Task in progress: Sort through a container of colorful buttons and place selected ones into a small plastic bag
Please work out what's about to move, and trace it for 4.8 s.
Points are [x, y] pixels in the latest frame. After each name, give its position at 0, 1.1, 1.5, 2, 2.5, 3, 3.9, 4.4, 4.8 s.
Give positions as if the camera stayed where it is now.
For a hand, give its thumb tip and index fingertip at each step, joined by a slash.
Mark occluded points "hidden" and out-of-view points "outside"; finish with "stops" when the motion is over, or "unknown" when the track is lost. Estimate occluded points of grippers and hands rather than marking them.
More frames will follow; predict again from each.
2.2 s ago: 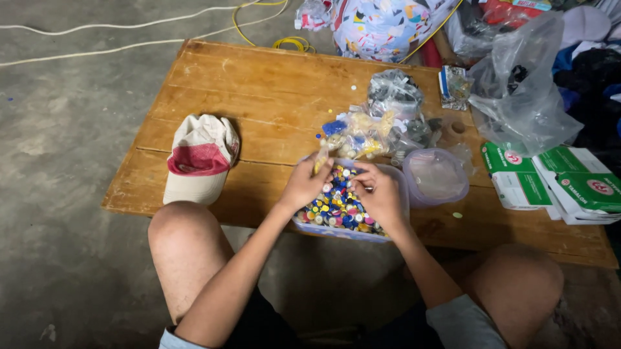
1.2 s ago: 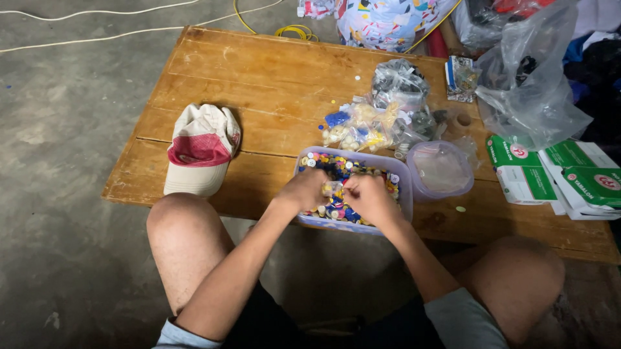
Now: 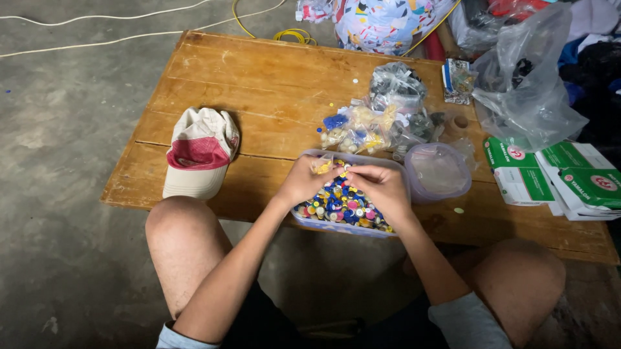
small clear bag of yellow buttons: [323, 167] [333, 181] [335, 177] [342, 175] [323, 153] [329, 153] [330, 149] [326, 159] [329, 168]
handful of mixed colorful buttons: hidden hidden hidden hidden hidden [358, 183] [360, 170] stops
left hand: [344, 172]/[339, 174] [353, 193]/[346, 189] [351, 186]/[348, 177] [354, 191]/[345, 165] [337, 161]/[323, 152] [347, 162]/[339, 155] [341, 151]/[339, 155] [341, 160]/[334, 157] [353, 174]/[349, 167]
right hand: [347, 177]/[348, 167] [344, 179]/[335, 179] [338, 186]/[342, 180] [360, 172]/[359, 166] [337, 203]/[361, 188] [346, 188]/[344, 175] [356, 175]/[353, 170] [363, 173]/[356, 161] [357, 170]/[348, 156]

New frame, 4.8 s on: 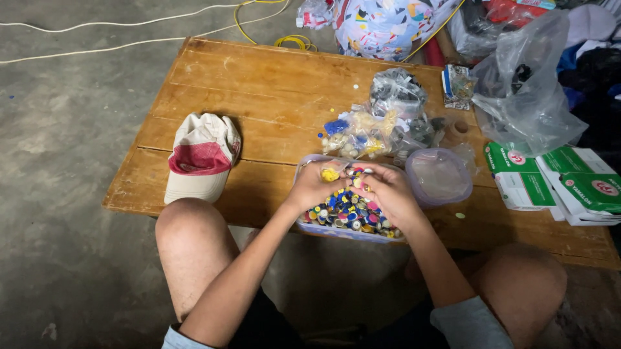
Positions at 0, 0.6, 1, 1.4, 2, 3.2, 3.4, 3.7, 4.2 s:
small clear bag of yellow buttons: [330, 174] [328, 169] [335, 177] [337, 178] [336, 178] [337, 174] [339, 178] [340, 179] [342, 186]
left hand: [355, 180]/[350, 173] [347, 173]/[346, 166] [349, 185]/[352, 173] [355, 187]/[356, 173] [355, 186]/[358, 174] [346, 180]/[350, 172] [350, 183]/[354, 178] [349, 184]/[355, 179] [351, 192]/[357, 187]
right hand: [358, 176]/[349, 163] [360, 172]/[353, 159] [357, 178]/[351, 164] [359, 176]/[352, 160] [362, 178]/[353, 157] [364, 180]/[355, 168] [363, 180]/[356, 170] [363, 179]/[359, 172] [362, 189]/[358, 178]

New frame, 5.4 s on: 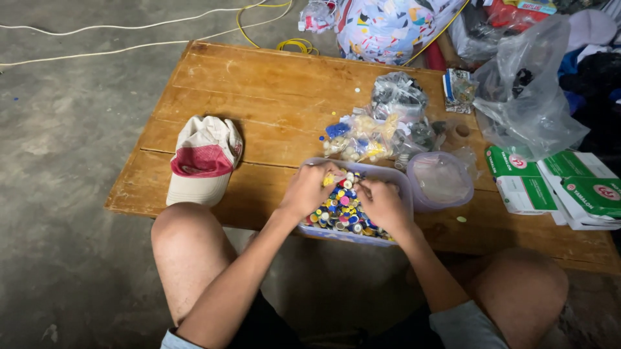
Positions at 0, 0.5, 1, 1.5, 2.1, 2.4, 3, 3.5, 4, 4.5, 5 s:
right hand: [352, 190]/[355, 189] [329, 208]/[357, 186] [336, 206]/[343, 193] [359, 198]/[354, 183] [332, 208]/[332, 187] [343, 211]/[340, 198] [352, 204]/[377, 194] [344, 200]/[353, 182] [356, 199]/[347, 178] [348, 204]/[343, 199] [336, 211]/[332, 209]

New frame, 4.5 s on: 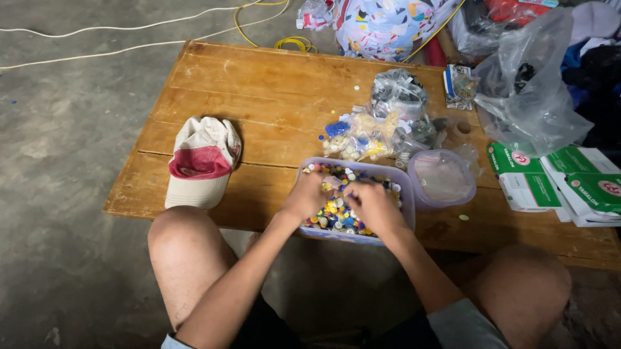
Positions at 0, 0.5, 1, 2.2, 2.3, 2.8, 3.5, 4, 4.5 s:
small clear bag of yellow buttons: [330, 183] [325, 178] [326, 181] [316, 168] [317, 168] [318, 171] [316, 173] [321, 176] [322, 174]
left hand: [337, 192]/[339, 186] [335, 184]/[336, 174] [336, 188]/[339, 182] [335, 171]/[334, 163] [334, 171]/[334, 165] [328, 177]/[332, 171] [328, 177]/[331, 171] [336, 177]/[340, 170] [336, 178]/[340, 169]
right hand: [349, 203]/[344, 198] [336, 210]/[333, 208] [338, 199]/[334, 191] [338, 199]/[334, 191] [334, 206]/[330, 198] [327, 202]/[329, 196] [330, 211]/[326, 213] [340, 185]/[341, 177] [347, 180]/[346, 173]

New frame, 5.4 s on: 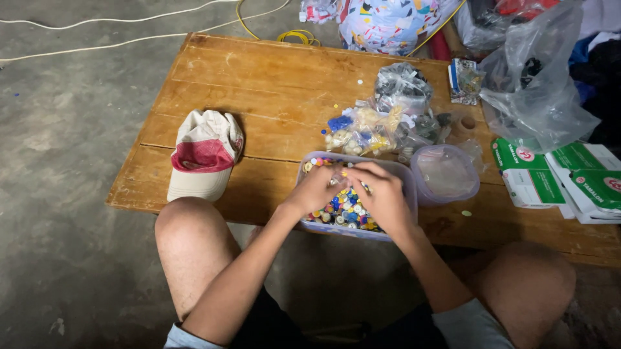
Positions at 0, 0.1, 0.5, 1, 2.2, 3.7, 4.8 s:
small clear bag of yellow buttons: [337, 179] [338, 180] [333, 173] hidden [328, 181] [329, 170] [328, 169]
left hand: [353, 183]/[352, 176] [353, 186]/[354, 175] [349, 177]/[343, 175] [340, 193]/[341, 194] [336, 184]/[340, 181] [345, 172]/[342, 158] [352, 166]/[346, 171]
right hand: [352, 177]/[343, 172] [354, 177]/[343, 170] [359, 169]/[357, 160] [355, 196]/[351, 193] [343, 195]/[342, 193] [360, 168]/[360, 163] [360, 178]/[355, 174]

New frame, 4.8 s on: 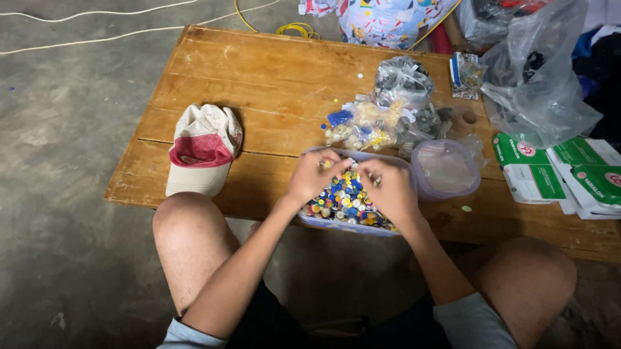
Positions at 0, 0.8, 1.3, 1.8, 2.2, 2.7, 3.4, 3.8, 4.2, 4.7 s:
small clear bag of yellow buttons: [328, 164] [336, 176] [336, 174] [329, 167] [330, 166] [332, 164] [330, 165] [328, 164] [335, 168] [336, 168]
left hand: [352, 161]/[346, 166] [340, 179]/[342, 175] [340, 174]/[344, 176] [348, 165]/[353, 157] [353, 165]/[354, 157] [348, 167]/[340, 162] [353, 159]/[357, 157] [350, 161]/[354, 155] [350, 178]/[352, 149] [359, 173]/[353, 162]
right hand: [360, 172]/[355, 168] [347, 183]/[345, 177] [346, 179]/[344, 175] [355, 164]/[354, 159] [357, 160]/[354, 156] [368, 157]/[358, 161] [359, 162]/[356, 156] [355, 162]/[354, 154] [352, 168]/[349, 161] [361, 164]/[355, 155]

